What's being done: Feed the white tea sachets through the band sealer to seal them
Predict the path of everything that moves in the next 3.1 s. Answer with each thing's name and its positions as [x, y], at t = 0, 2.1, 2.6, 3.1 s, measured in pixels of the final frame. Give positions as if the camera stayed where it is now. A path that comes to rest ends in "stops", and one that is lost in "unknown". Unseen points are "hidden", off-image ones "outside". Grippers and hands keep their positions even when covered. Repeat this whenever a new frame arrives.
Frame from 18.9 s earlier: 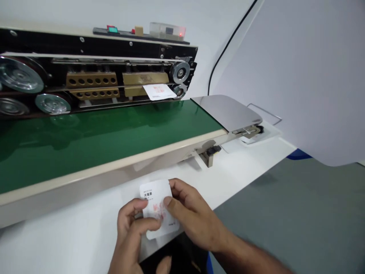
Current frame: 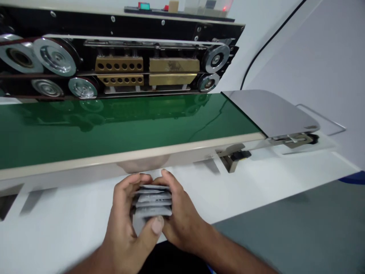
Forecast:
white tea sachet: hidden hidden [248, 77] [206, 84]

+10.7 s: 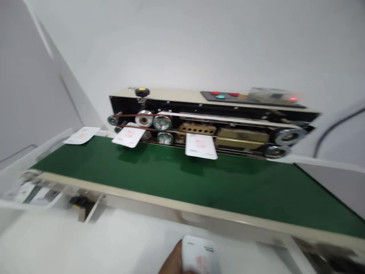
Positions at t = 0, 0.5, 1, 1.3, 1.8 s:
white tea sachet: hidden [340, 175] [291, 162] [282, 174] [282, 174]

